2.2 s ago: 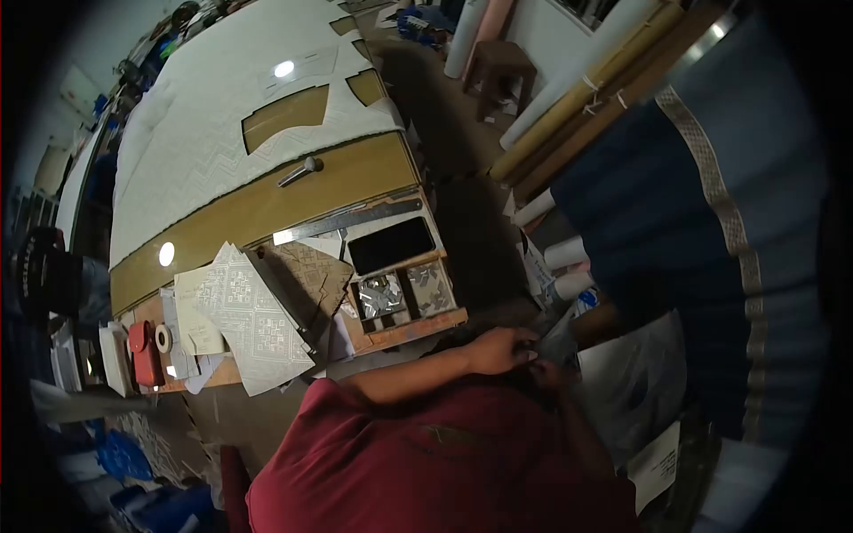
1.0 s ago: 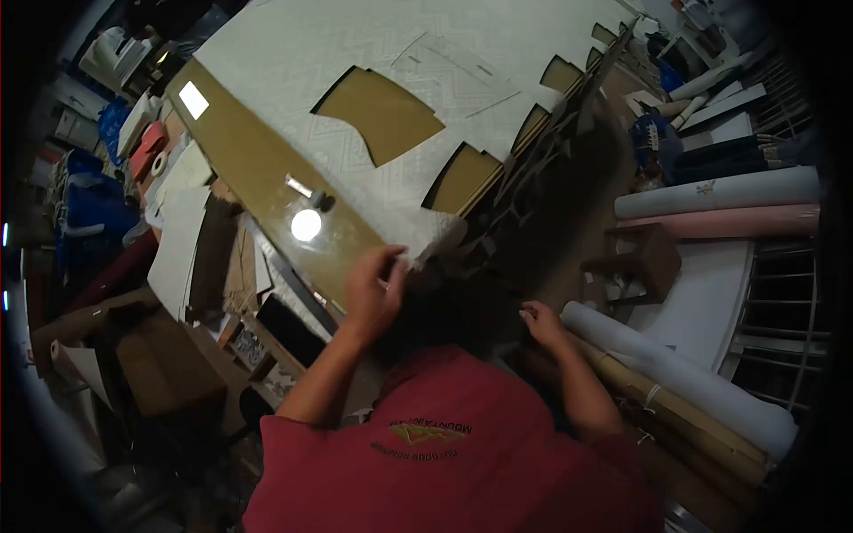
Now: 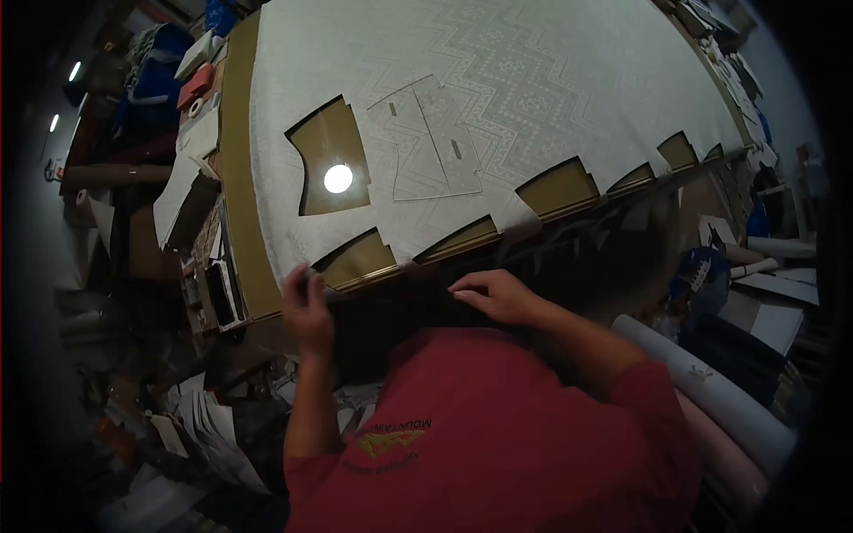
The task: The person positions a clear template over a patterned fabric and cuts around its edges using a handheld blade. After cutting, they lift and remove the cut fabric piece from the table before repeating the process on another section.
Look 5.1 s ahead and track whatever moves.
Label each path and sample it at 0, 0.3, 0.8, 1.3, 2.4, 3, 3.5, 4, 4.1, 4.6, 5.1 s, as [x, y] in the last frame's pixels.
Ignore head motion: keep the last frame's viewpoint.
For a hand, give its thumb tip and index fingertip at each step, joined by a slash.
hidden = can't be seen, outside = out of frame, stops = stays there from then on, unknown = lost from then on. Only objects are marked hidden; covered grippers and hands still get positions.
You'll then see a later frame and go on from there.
grey-handled utility knife: [305, 282] [430, 254] [503, 183] [526, 140] [515, 158] [493, 161] [501, 164] [516, 163] [512, 161] [512, 158] [483, 161]
left hand: [311, 279]/[303, 267] [443, 291]/[433, 271] [407, 229]/[405, 211] [387, 171]/[367, 148] [407, 165]/[401, 131] stops
right hand: [458, 295]/[454, 290] [435, 259]/[413, 265] [508, 195]/[500, 192] [547, 136]/[534, 129] [500, 173]/[498, 154] [474, 193]/[476, 164] [477, 196]/[480, 165] [497, 184]/[497, 162] [496, 182]/[494, 160] [504, 174]/[492, 154] [469, 193]/[466, 165]

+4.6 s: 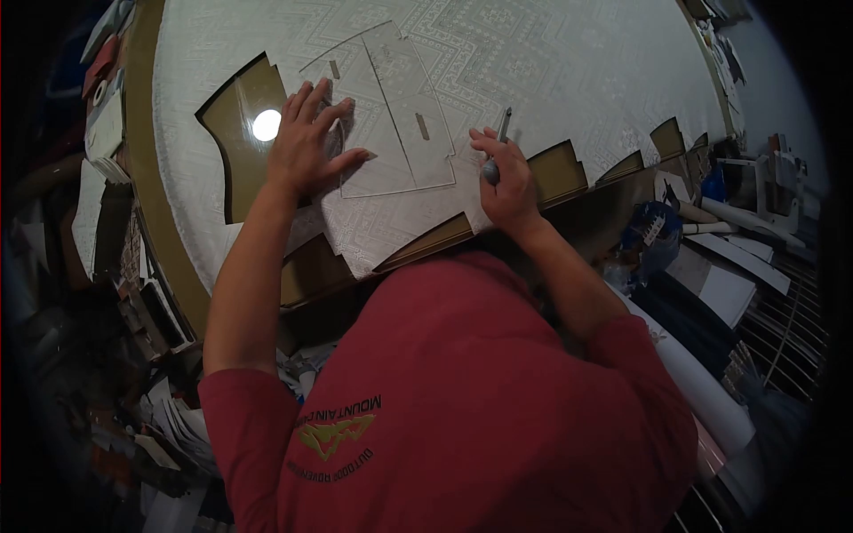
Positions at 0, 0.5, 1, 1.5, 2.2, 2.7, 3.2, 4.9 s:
grey-handled utility knife: [498, 147] [460, 147] [460, 151] [461, 150] [459, 152] [459, 152] [460, 151] hidden
right hand: [486, 165]/[475, 143] [440, 187]/[439, 155] stops

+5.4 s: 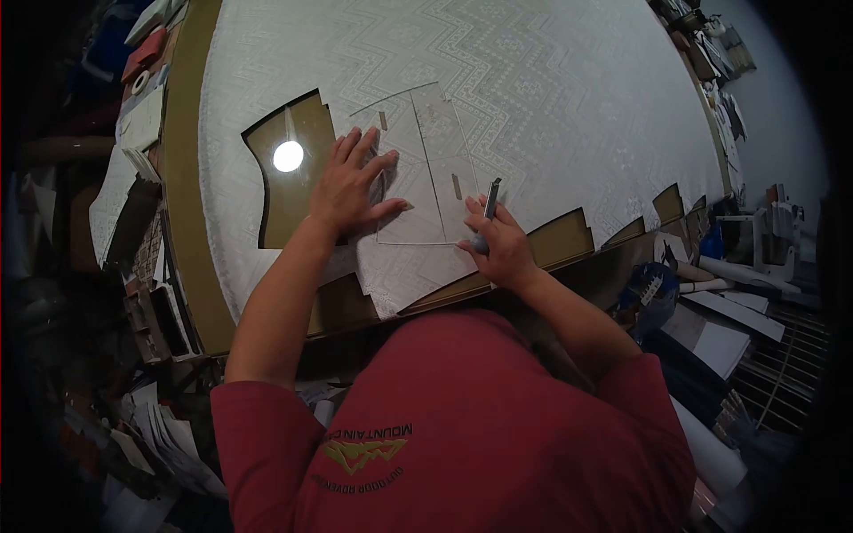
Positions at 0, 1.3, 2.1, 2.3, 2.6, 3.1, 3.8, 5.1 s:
left hand: [402, 203]/[393, 155] [429, 223]/[428, 145] [430, 231]/[431, 145] [430, 229]/[422, 147] [422, 214]/[413, 154] [414, 209]/[406, 153] unknown

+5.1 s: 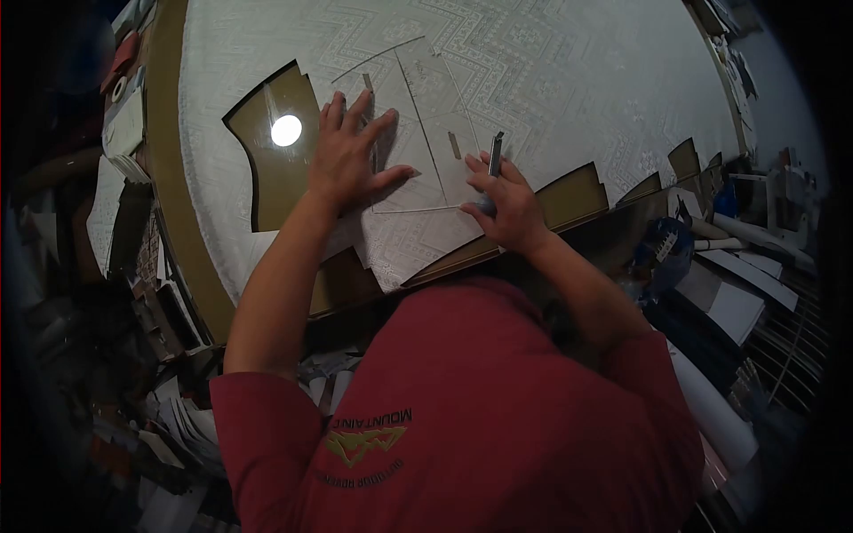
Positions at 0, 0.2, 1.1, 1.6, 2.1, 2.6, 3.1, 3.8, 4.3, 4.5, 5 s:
grey-handled utility knife: [492, 169] [492, 169] [535, 164] [543, 170] [534, 178] [492, 168] [492, 171] [490, 171] [518, 199] [530, 214] [517, 197]
right hand: [466, 207]/[473, 179] [467, 207]/[473, 179] [522, 179]/[515, 163] [524, 183]/[523, 172] [516, 192]/[516, 180] [465, 211]/[473, 181] [463, 210]/[472, 183] [463, 207]/[472, 184] [498, 225]/[498, 212] [518, 229]/[514, 217] [511, 206]/[507, 194]

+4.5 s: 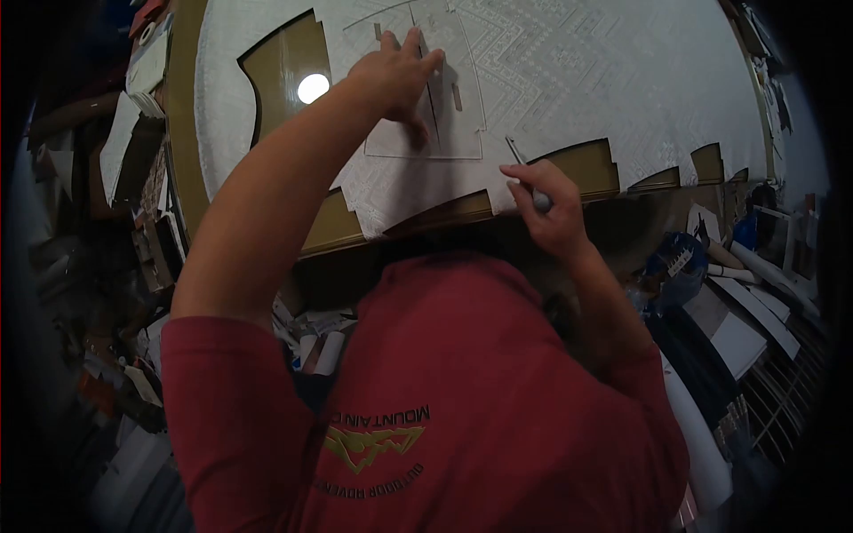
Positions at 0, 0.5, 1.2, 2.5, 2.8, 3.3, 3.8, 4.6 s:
grey-handled utility knife: [526, 173] [515, 153] [506, 158] [504, 178] [501, 174] [494, 163] [527, 133] [519, 121]
right hand: [512, 187]/[508, 173] [507, 161]/[505, 149] [499, 167]/[493, 157] [495, 176]/[506, 172] [491, 169]/[501, 167] [485, 159]/[496, 156] [515, 137]/[519, 127] [524, 130]/[511, 121]

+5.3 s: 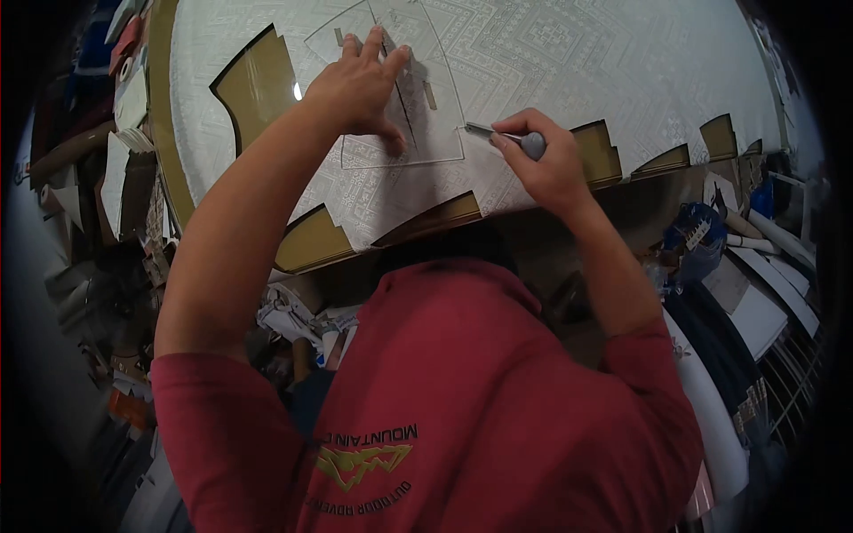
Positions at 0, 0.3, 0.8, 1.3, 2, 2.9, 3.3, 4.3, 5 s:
grey-handled utility knife: [505, 137] [494, 136] [487, 143] [438, 3] outside outside outside [302, 19] [502, 56]
left hand: [392, 144]/[401, 47] [393, 143]/[403, 48] [395, 145]/[400, 51] [400, 112]/[402, 49] [391, 139]/[398, 48] [393, 121]/[400, 48] [396, 103]/[399, 45] [391, 96]/[398, 51] [395, 119]/[407, 56]
right hand: [497, 137]/[498, 128] [486, 134]/[493, 130] [474, 137]/[487, 130] [427, 8]/[438, 2] outside outside outside [310, 26]/[300, 22] [503, 58]/[500, 47]

